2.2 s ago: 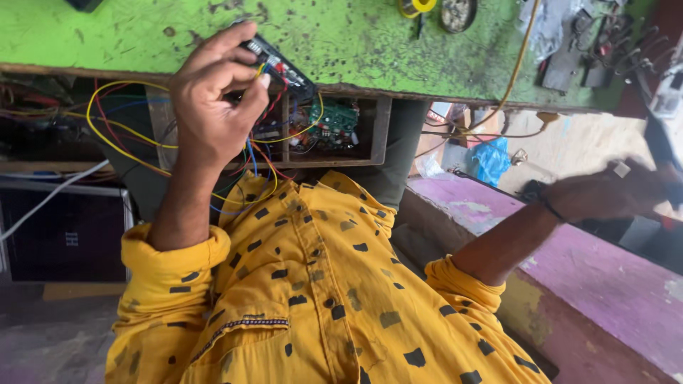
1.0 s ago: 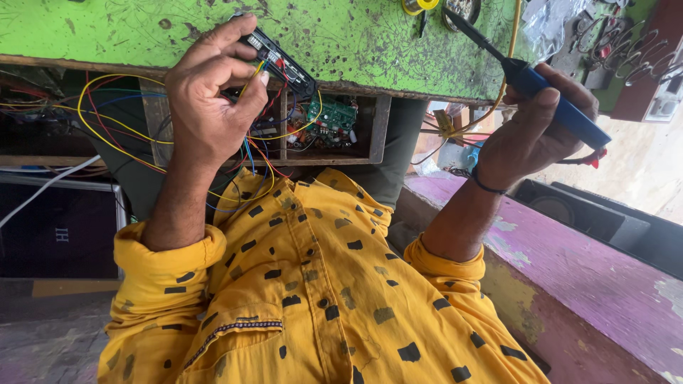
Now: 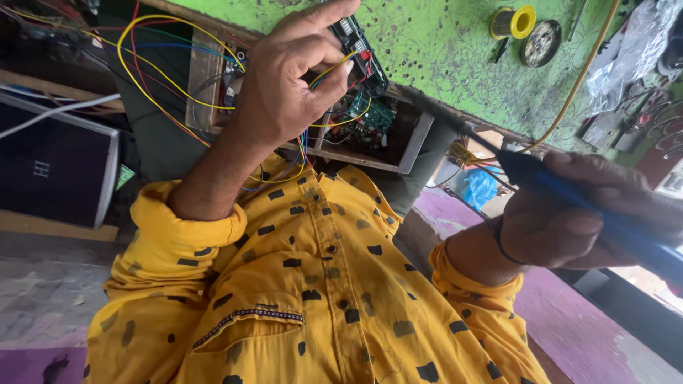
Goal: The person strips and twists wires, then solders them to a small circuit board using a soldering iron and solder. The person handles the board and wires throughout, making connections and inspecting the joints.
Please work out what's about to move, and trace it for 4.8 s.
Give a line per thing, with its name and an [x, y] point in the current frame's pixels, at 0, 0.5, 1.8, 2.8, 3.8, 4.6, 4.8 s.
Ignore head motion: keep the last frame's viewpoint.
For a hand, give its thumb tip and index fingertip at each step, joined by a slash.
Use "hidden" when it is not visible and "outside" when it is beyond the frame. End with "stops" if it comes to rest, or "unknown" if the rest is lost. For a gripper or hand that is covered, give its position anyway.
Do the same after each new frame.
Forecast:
blue soldering iron: [544, 181] [530, 130] [511, 111] [514, 113] [522, 119] [504, 127] [508, 160]
left hand: [346, 68]/[332, 68] [354, 74]/[336, 76] [357, 73]/[339, 79] [356, 73]/[338, 81] [356, 73]/[338, 81] [358, 67]/[343, 76] [355, 70]/[338, 80]
right hand: [596, 221]/[630, 191] [560, 157]/[608, 130] [526, 133]/[571, 104] [532, 138]/[579, 106] [546, 143]/[585, 108] [455, 168]/[489, 161] [478, 192]/[533, 170]

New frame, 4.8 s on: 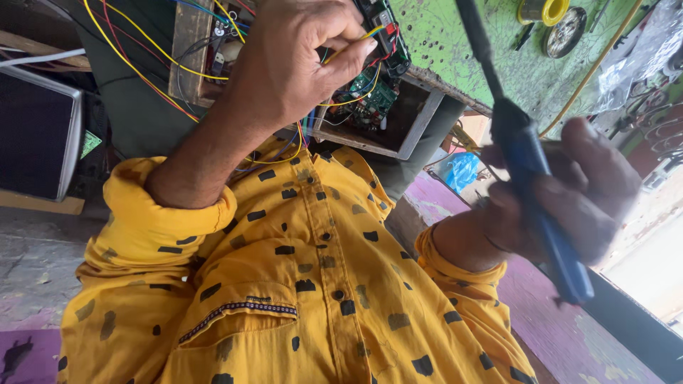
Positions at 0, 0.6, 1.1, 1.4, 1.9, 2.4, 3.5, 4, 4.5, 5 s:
blue soldering iron: [525, 158] [536, 140] [524, 128] [521, 124] [538, 130] [528, 129] [519, 120] [531, 123] [526, 124] [572, 150]
right hand: [490, 190]/[549, 169] [541, 169]/[597, 149] [519, 148]/[580, 126] [516, 140]/[575, 118] [539, 143]/[587, 128] [525, 146]/[581, 127] [516, 137]/[570, 117] [539, 136]/[585, 121] [528, 144]/[582, 125] [530, 151]/[584, 145]

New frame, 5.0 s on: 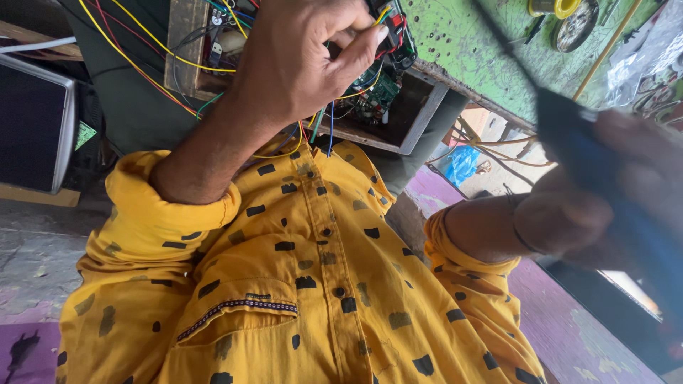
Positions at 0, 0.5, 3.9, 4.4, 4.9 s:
blue soldering iron: [582, 149] [453, 19] [466, 21] [465, 25] [620, 157]
black circuit board module with coloured wires: [392, 17] [379, 0] [401, 16] hidden hidden
left hand: [371, 34]/[349, 44] [376, 48]/[354, 43] unknown
right hand: [539, 150]/[594, 144] [388, 37]/[403, 15] [397, 40]/[423, 24] [414, 38]/[428, 30] [668, 189]/[651, 167]

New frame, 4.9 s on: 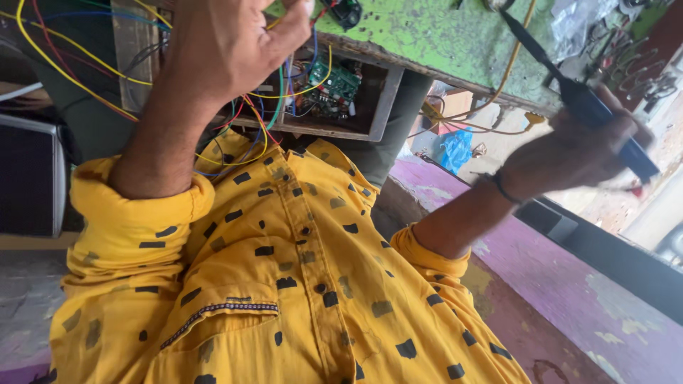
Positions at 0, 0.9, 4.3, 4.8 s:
blue soldering iron: [587, 107] [578, 76] [483, 61] [482, 55]
black circuit board module with coloured wires: hidden [341, 9] [362, 13] [360, 12]
right hand: [638, 129]/[620, 111] [614, 94]/[606, 83] [513, 86]/[554, 54] [513, 79]/[551, 45]

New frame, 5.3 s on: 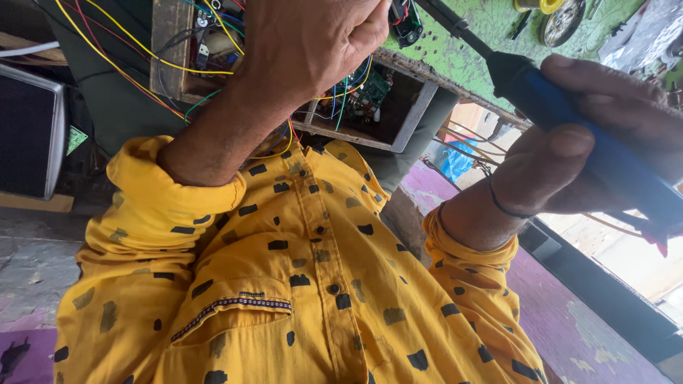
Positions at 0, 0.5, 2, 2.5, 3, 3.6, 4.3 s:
blue soldering iron: [542, 100] [539, 95] [453, 41] outside [567, 102] [573, 114] [554, 74]
black circuit board module with coloured wires: [403, 19] [403, 19] hidden outside outside outside outside
right hand: [578, 135]/[614, 109] [574, 130]/[606, 100] [420, 40]/[422, 35] [382, 4]/outside [542, 104]/[552, 96] [589, 148]/[632, 121] [578, 101]/[623, 68]

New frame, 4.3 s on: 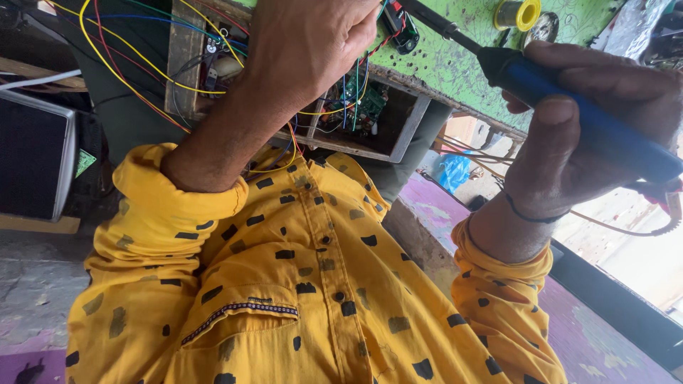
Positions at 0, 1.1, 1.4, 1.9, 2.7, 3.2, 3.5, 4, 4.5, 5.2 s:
blue soldering iron: [534, 83] [532, 81] [531, 78] [558, 86] [548, 97] [581, 136] [663, 296] [651, 225] [668, 195] [668, 195]
black circuit board module with coloured wires: [398, 21] [398, 23] [397, 23] [398, 23] [397, 24] [393, 21] [365, 20] [366, 32] [425, 103] [319, 65]
left hand: [367, 11]/[350, 26] [364, 17]/[353, 24] [367, 17]/[352, 24] [367, 15]/[355, 21] [362, 15]/[345, 30] [377, 25]/[363, 8] [335, 19]/[325, 24] [306, 48]/[314, 52] [417, 102]/[418, 86] [351, 107]/[343, 56]
right hand: [556, 106]/[595, 75] [556, 103]/[594, 68] [557, 95]/[594, 63] [594, 112]/[620, 72] [579, 121]/[617, 90] [616, 172]/[633, 134] outside [611, 195]/[650, 213] [526, 168]/[581, 130] [391, 143]/[431, 118]

